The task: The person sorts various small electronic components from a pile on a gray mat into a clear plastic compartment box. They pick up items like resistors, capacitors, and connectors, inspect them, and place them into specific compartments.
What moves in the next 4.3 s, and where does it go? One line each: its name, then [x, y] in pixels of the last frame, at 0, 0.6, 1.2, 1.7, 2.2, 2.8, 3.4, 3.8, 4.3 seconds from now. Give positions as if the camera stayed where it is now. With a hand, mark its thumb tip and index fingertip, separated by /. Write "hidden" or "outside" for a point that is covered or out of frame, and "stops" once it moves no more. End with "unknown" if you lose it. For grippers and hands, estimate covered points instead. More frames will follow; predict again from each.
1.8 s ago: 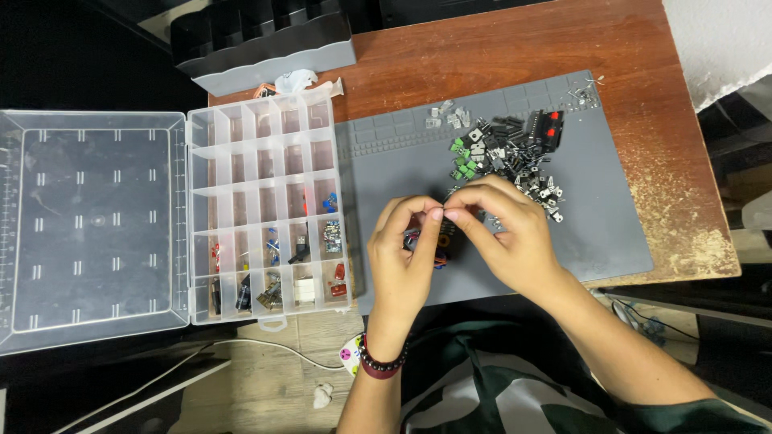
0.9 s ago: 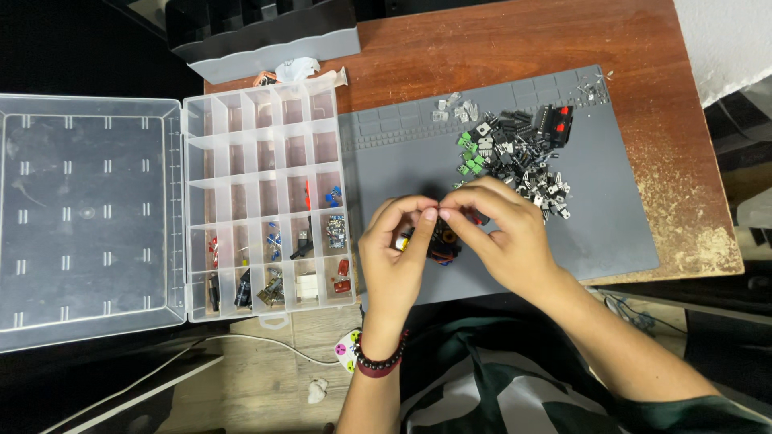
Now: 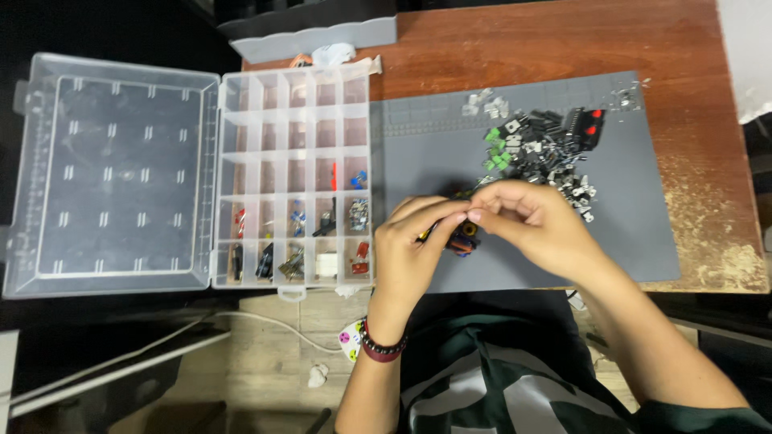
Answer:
small red LED: [467, 212] [438, 223] [211, 216] [244, 217] hidden hidden hidden hidden hidden
small red LED: hidden hidden hidden hidden hidden [465, 187] [515, 218] [523, 212] [533, 213]
left hand: [463, 212]/[469, 204] [432, 221]/[434, 218] [212, 219]/[199, 213] [241, 227]/[236, 216] [455, 194]/[462, 183] [465, 190]/[465, 185] [507, 223]/[508, 213] [518, 220]/[514, 208] [528, 211]/[532, 202]
right hand: [475, 218]/[468, 213] [448, 219]/[438, 220] [526, 202]/[526, 198] [552, 218]/[548, 214] [570, 238]/[569, 232] [567, 233]/[566, 227] [525, 223]/[528, 216] [538, 211]/[536, 211] [546, 208]/[538, 210]

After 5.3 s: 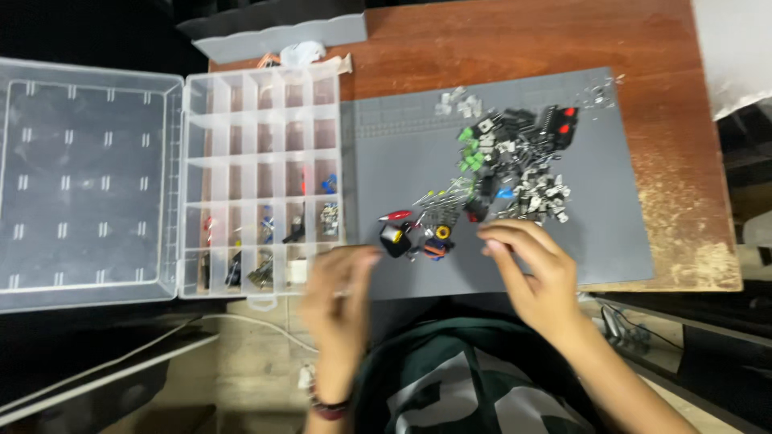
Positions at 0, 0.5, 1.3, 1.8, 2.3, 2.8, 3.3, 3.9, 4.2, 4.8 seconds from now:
yellow LED with wire legs: [431, 194] [431, 194] [431, 194] [430, 191] [430, 188] [430, 184] [470, 221] [461, 228] [459, 221] [463, 227]
left hand: [367, 262]/[371, 255] [192, 234]/[190, 228] [421, 206]/[423, 188] [424, 203]/[431, 197] [423, 204]/[428, 196] [426, 185]/[434, 178] [470, 223]/[468, 203] [454, 224]/[460, 228] [452, 222]/[454, 220] [458, 226]/[460, 221]
right hand: [492, 243]/[481, 238] [509, 243]/[497, 243] [547, 242]/[537, 240] [566, 245]/[554, 243] [562, 247]/[552, 246] [550, 239]/[539, 233] [483, 230]/[476, 222] [475, 228]/[466, 228] stops

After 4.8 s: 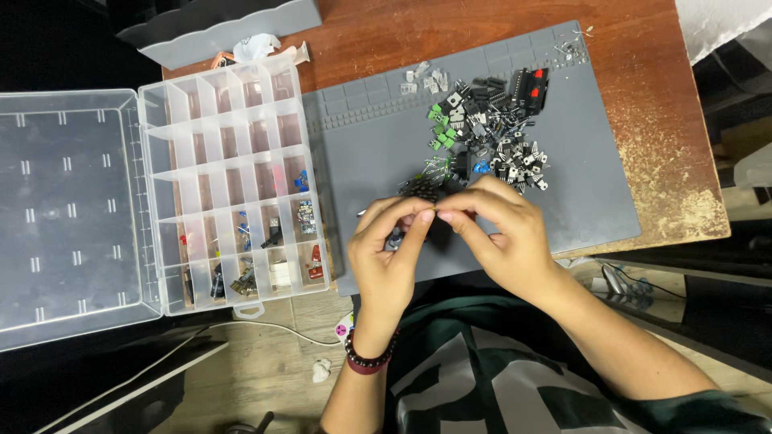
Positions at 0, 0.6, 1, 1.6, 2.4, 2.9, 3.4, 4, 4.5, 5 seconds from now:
yellow LED with wire legs: [435, 209] [427, 203] [427, 196] [425, 194] [422, 211] [420, 209] [423, 202] [437, 209] [429, 208] [433, 203]
left hand: [430, 208]/[431, 203] [422, 206]/[422, 204] [426, 203]/[424, 192] [433, 205]/[427, 192] [421, 210]/[419, 209] [415, 210]/[413, 206] [425, 210]/[425, 199] [434, 205]/[439, 204] [421, 203]/[433, 209] [431, 203]/[430, 197]
right hand: [443, 208]/[437, 209] [444, 206]/[436, 202] [441, 200]/[433, 197] [439, 203]/[431, 201] [429, 209]/[422, 209] [424, 208]/[419, 206] [440, 208]/[433, 207] [445, 216]/[436, 220] [438, 220]/[426, 224] [434, 210]/[431, 201]

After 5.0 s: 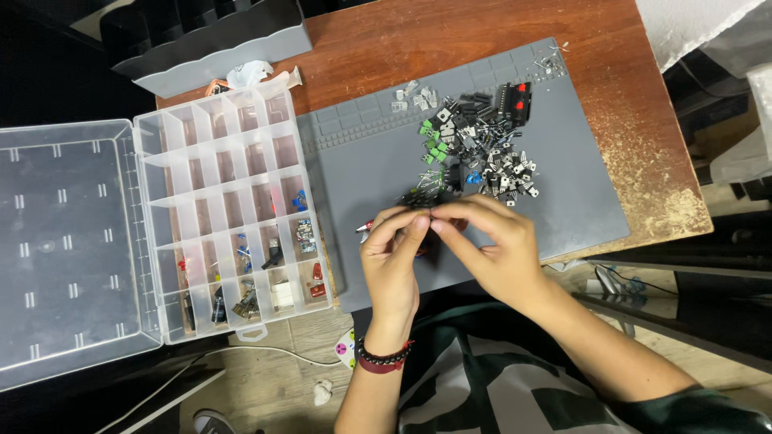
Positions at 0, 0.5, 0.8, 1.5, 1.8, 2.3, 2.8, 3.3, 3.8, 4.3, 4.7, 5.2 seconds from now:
yellow LED with wire legs: [429, 216] [431, 218] [430, 220] [225, 207] [230, 207] [239, 208] stops
yellow LED with wire legs: hidden hidden hidden [410, 191] [410, 191] [410, 191] [412, 189] [413, 187] [415, 184] [444, 219] [457, 231] [458, 228]
left hand: [427, 216]/[426, 210] [424, 216]/[431, 213] [425, 218]/[430, 217] [224, 211]/[219, 208] [228, 210]/[230, 208] [349, 210]/[354, 201] [412, 197]/[413, 196] [413, 201]/[413, 188] [410, 194]/[414, 185] [453, 225]/[448, 212] [467, 234]/[462, 223] [455, 223]/[456, 219]
right hand: [432, 223]/[428, 214] [438, 224]/[434, 222] [435, 226]/[431, 223] [461, 235]/[453, 226] [461, 241]/[455, 235] [479, 232]/[475, 228] [498, 234]/[492, 229] [493, 235]/[487, 231] [494, 234]/[488, 231] [490, 223]/[478, 217] [470, 231]/[468, 225] [465, 228]/[459, 224]

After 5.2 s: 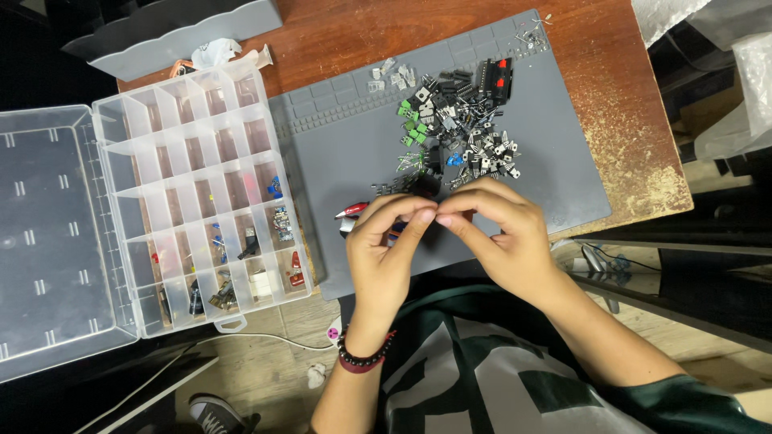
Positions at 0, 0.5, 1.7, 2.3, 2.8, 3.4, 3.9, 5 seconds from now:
yellow LED with wire legs: [435, 213] [427, 220] [412, 214] [414, 218] [416, 210] [415, 204] [411, 202] [425, 213]
left hand: [431, 208]/[433, 204] [420, 208]/[427, 212] [411, 219]/[406, 212] [405, 220]/[411, 215] [408, 211]/[414, 206] [409, 208]/[414, 202] [404, 209]/[407, 201] [417, 217]/[424, 214]
right hand: [442, 213]/[436, 209] [437, 219]/[429, 219] [417, 215]/[412, 203] [422, 210]/[416, 213] [420, 205]/[421, 208] [424, 201]/[416, 203] [418, 199]/[413, 192] [437, 203]/[433, 202]

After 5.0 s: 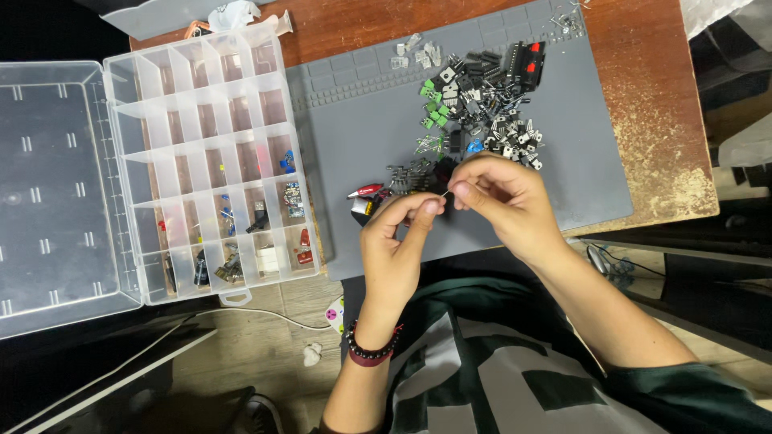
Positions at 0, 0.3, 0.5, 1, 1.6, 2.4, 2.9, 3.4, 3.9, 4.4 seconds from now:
yellow LED with wire legs: [443, 197] [444, 191] [448, 193] [442, 192] [428, 192] [421, 197] [462, 182] [467, 182] [472, 163] [431, 189]
left hand: [435, 199]/[443, 198] [439, 197]/[448, 195] [450, 194]/[457, 197] [444, 194]/[436, 178] [428, 191]/[426, 184] [413, 192]/[418, 188] [451, 189]/[452, 178] [450, 185]/[459, 178] [443, 190]/[442, 180] [429, 198]/[427, 183]
right hand: [456, 187]/[452, 186] [457, 192]/[448, 183] [454, 193]/[450, 187] [446, 198]/[444, 184] [433, 194]/[431, 184] [429, 197]/[425, 196] [469, 176]/[464, 183] [472, 168]/[465, 181] [464, 171]/[456, 169] [430, 192]/[424, 190]

